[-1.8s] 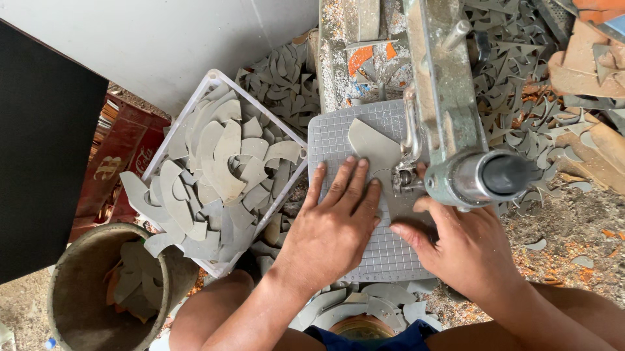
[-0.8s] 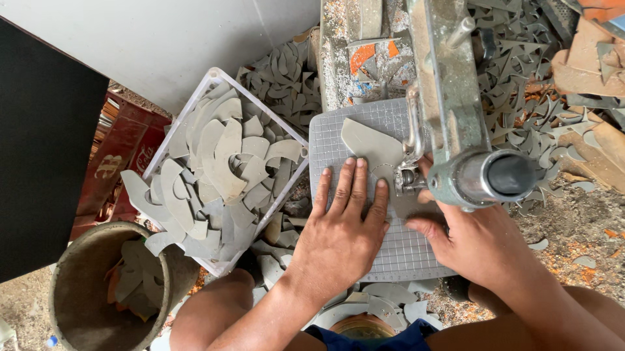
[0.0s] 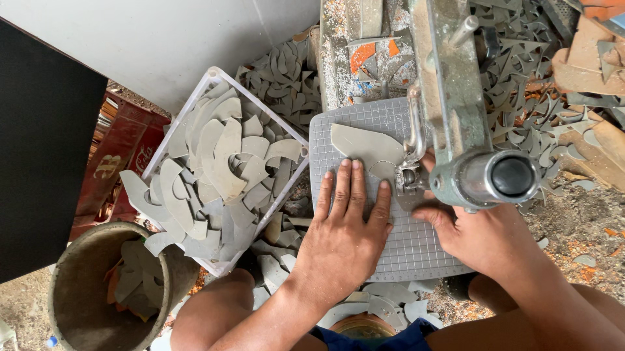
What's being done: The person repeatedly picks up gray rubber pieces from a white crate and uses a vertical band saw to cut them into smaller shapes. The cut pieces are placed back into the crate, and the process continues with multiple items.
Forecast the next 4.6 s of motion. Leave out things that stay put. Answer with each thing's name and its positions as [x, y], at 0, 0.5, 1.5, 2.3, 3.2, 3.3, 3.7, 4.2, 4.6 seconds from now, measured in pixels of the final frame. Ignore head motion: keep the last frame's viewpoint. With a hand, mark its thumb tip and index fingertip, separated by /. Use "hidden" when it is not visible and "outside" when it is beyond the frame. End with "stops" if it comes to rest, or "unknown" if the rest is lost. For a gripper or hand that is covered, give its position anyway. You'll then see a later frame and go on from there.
gray curved rubber piece: [386, 155] [385, 152] [383, 146] [381, 142] [370, 108] [365, 108] [209, 115] [225, 157] [226, 161]
right hand: [417, 214]/[425, 159] [418, 211]/[424, 165] [417, 197]/[429, 163] [434, 187]/[435, 169] [427, 158]/[433, 137] [432, 144]/[438, 121] [508, 135]/[518, 119] [362, 263]/[371, 245] [400, 219]/[399, 227]

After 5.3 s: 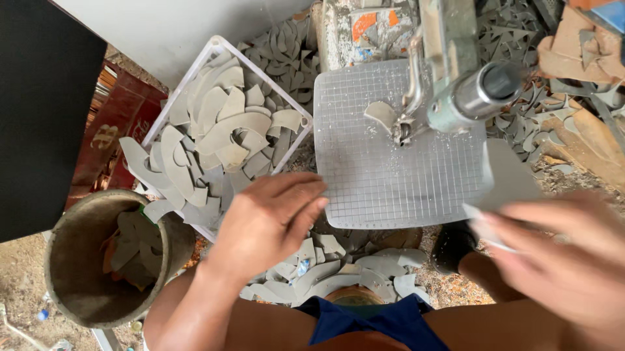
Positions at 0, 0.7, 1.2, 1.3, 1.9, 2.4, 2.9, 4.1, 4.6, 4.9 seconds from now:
gray curved rubber piece: [508, 190] [391, 167] [388, 165] [389, 164] [390, 162] [395, 164] [399, 164] [400, 164] stops
left hand: [323, 201]/[321, 188] [363, 191]/[351, 159] [360, 176]/[349, 142] [361, 173]/[350, 140] [367, 171]/[353, 140] [378, 182]/[367, 150] [378, 186]/[373, 149] [380, 188]/[380, 159] [394, 189]/[393, 160] [403, 192]/[398, 157]
right hand: [491, 235]/[490, 218] [439, 194]/[436, 177] [432, 204]/[427, 189] [433, 203]/[426, 190] [442, 190]/[434, 182] [456, 166]/[449, 162] [456, 170]/[447, 159] [459, 127]/[470, 122] [456, 110]/[458, 97] [452, 103]/[455, 94]

